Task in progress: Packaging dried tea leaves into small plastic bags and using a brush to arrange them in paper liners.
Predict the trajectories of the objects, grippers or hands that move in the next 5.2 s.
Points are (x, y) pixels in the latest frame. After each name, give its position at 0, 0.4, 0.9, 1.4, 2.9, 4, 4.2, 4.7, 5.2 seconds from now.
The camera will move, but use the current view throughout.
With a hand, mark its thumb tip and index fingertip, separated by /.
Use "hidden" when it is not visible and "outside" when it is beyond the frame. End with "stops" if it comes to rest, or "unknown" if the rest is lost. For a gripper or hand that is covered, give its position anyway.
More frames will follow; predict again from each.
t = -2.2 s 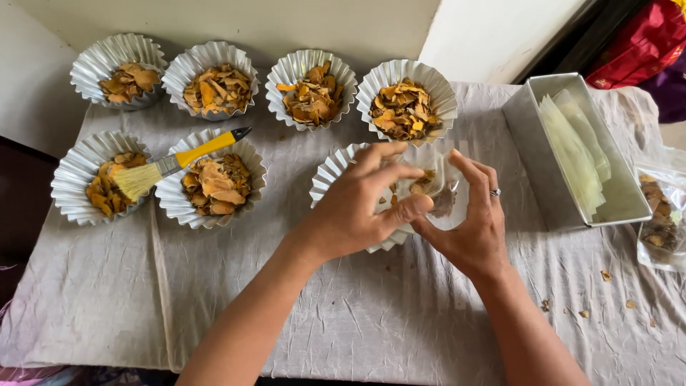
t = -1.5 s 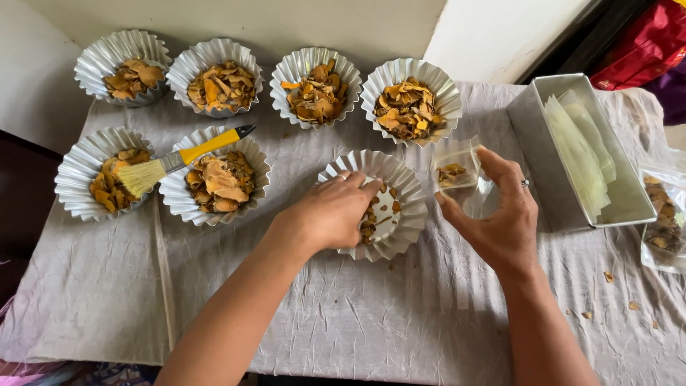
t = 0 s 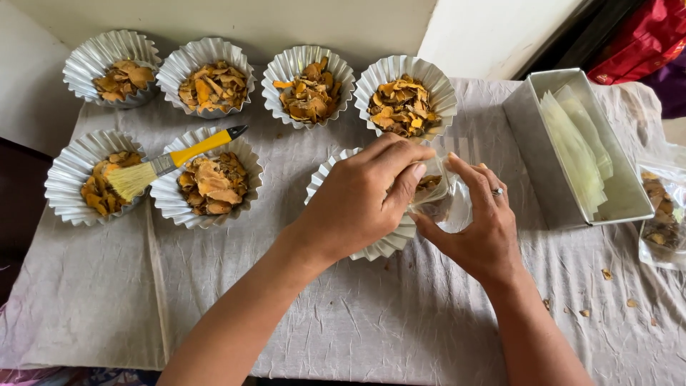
small clear plastic bag: (442, 198) (453, 183) (452, 183) (447, 185) (444, 189) (462, 180) (463, 178) (459, 179) (453, 186)
left hand: (419, 169)/(432, 154) (363, 213)/(394, 204) (363, 227)/(371, 224) (349, 217)/(367, 228) (424, 182)/(433, 143) (370, 223)/(381, 227) (365, 230)/(389, 235) (368, 248)/(359, 215) (351, 220)/(371, 219)
right hand: (420, 217)/(454, 162) (432, 205)/(476, 152) (430, 205)/(470, 156) (426, 207)/(464, 158) (419, 216)/(455, 161) (439, 199)/(485, 154) (440, 198)/(486, 153) (439, 200)/(483, 155) (435, 208)/(476, 157)

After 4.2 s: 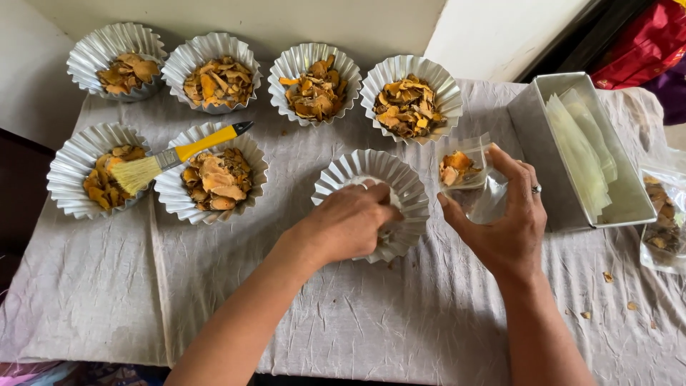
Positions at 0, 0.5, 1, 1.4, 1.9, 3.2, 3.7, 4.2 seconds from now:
small clear plastic bag: (468, 178) (465, 179) (459, 186) (446, 194) stops
left hand: (369, 228)/(392, 234) (372, 247)/(362, 214) (355, 219)/(374, 218) (429, 185)/(429, 179) (335, 227)/(357, 224) (376, 234)/(380, 214) (357, 222)/(378, 218) (353, 223)/(375, 222)
right hand: (445, 197)/(492, 153) (444, 200)/(490, 155) (439, 207)/(482, 158) (423, 213)/(453, 168) (426, 211)/(463, 164) stops

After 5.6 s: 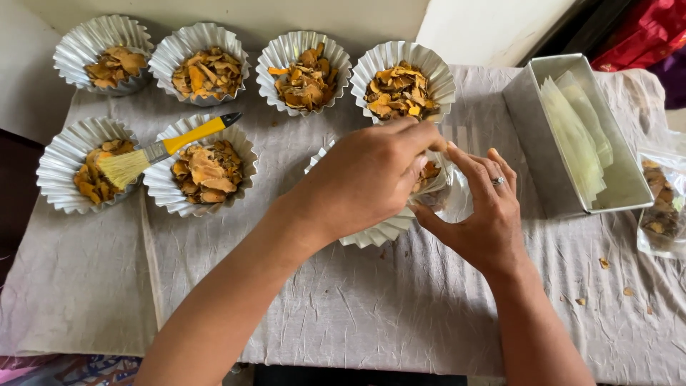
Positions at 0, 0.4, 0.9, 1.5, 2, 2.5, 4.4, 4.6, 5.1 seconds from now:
small clear plastic bag: (439, 184) (435, 181) (433, 181) (435, 182) (438, 182) (433, 213) outside (684, 208) (628, 238)
left hand: (419, 164)/(443, 156) (325, 198)/(343, 196) (350, 216)/(353, 212) (339, 205)/(343, 217) (434, 195)/(417, 160) (430, 230)/(435, 203) (334, 200)/(329, 195) (323, 193)/(323, 188) (319, 196)/(319, 184)
right hand: (416, 202)/(450, 151) (417, 202)/(453, 147) (417, 201)/(452, 147) (419, 201)/(455, 147) (422, 207)/(462, 148) (461, 189)/(443, 190) outside outside outside

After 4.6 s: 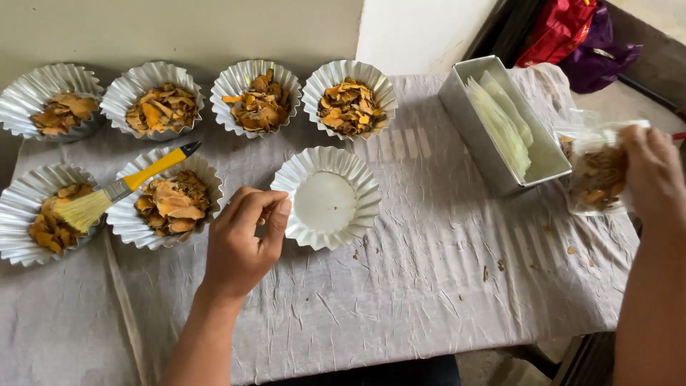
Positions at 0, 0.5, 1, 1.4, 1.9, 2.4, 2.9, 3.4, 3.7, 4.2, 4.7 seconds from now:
small clear plastic bag: (600, 174) (561, 208) stops
fluted metal tin: (325, 198) (325, 198) (325, 198) (318, 199) (354, 195) (376, 194) (365, 189) stops
fluted metal tin: (165, 198) (165, 198) (165, 198) (165, 198) (154, 200) (192, 209) (254, 203) (245, 209) stops
yellow-handled brush: (131, 183) (131, 183) (131, 183) (120, 183) (138, 191) (230, 264) (269, 253) (176, 183) (194, 215) (250, 204) (204, 197)
dried orange-brown slice: hidden hidden hidden hidden hidden hidden hidden (266, 197) (296, 182) (305, 183) hidden
left hand: (284, 206)/(284, 201) (282, 208)/(281, 198) (245, 218)/(246, 201) (116, 211)/(106, 192) (122, 201)/(127, 199) (215, 245)/(219, 237) (270, 253)/(263, 236) (158, 171)/(192, 166) (204, 200)/(223, 182) (252, 195)/(254, 189) (204, 178)/(207, 173)
right hand: (631, 127)/(628, 158) (602, 165)/(629, 142) (540, 201)/(541, 168) (357, 261)/(340, 230) (395, 241)/(380, 226) (398, 255)/(387, 223) (381, 241)/(368, 208) (268, 210)/(272, 203) (307, 175)/(311, 177) (315, 182)/(319, 184) (304, 195)/(296, 177)

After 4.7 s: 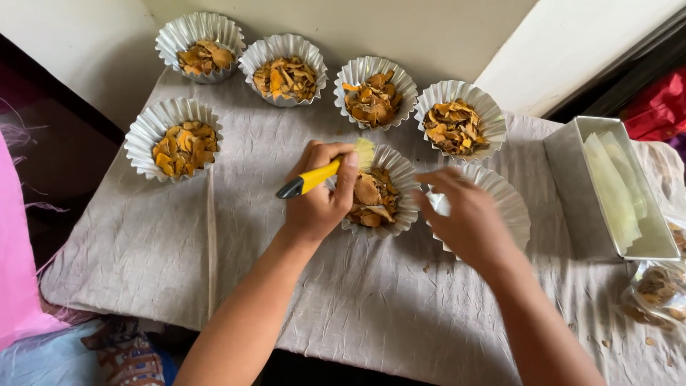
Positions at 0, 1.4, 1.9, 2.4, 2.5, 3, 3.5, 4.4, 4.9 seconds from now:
yellow-handled brush: (328, 170) (322, 171) (312, 177) (333, 186) (335, 182) (325, 176) (336, 193) (318, 162) (319, 162)
dried orange-brown slice: hidden hidden (389, 189) (423, 186) (460, 195) hidden hidden hidden hidden
left hand: (352, 154)/(352, 150) (352, 158)/(349, 154) (344, 161)/(347, 155) (362, 171)/(362, 162) (361, 174)/(359, 161) (350, 161)/(350, 155) (366, 183)/(368, 175) (339, 150)/(347, 154) (340, 151)/(347, 151)
right hand: (417, 198)/(412, 179) (423, 216)/(418, 199) (388, 193)/(390, 186) (434, 194)/(434, 190) (466, 201)/(470, 201) (387, 202)/(392, 195) (404, 173)/(406, 177) (373, 200)/(379, 188) (369, 200)/(369, 185)

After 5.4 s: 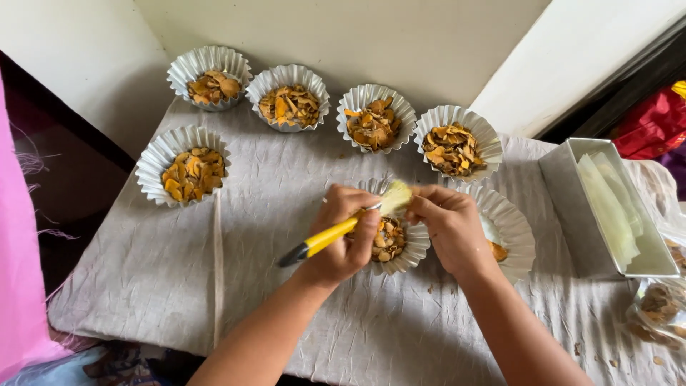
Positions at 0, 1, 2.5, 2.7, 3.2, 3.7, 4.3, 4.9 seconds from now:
yellow-handled brush: (346, 225) (339, 198) (337, 205) (335, 213) (345, 211) (342, 205) (354, 220) (343, 207)
left hand: (377, 213)/(381, 203) (359, 184)/(359, 175) (362, 192)/(361, 184) (363, 199)/(367, 193) (369, 200)/(368, 189) (367, 191)/(367, 187) (381, 207)/(381, 202) (369, 191)/(369, 188)
right hand: (407, 202)/(402, 194) (378, 224)/(380, 218) (378, 227)/(382, 224) (397, 213)/(393, 206) (481, 242)/(483, 245) (377, 230)/(382, 227) (433, 227)/(433, 223) (379, 242)/(382, 238)

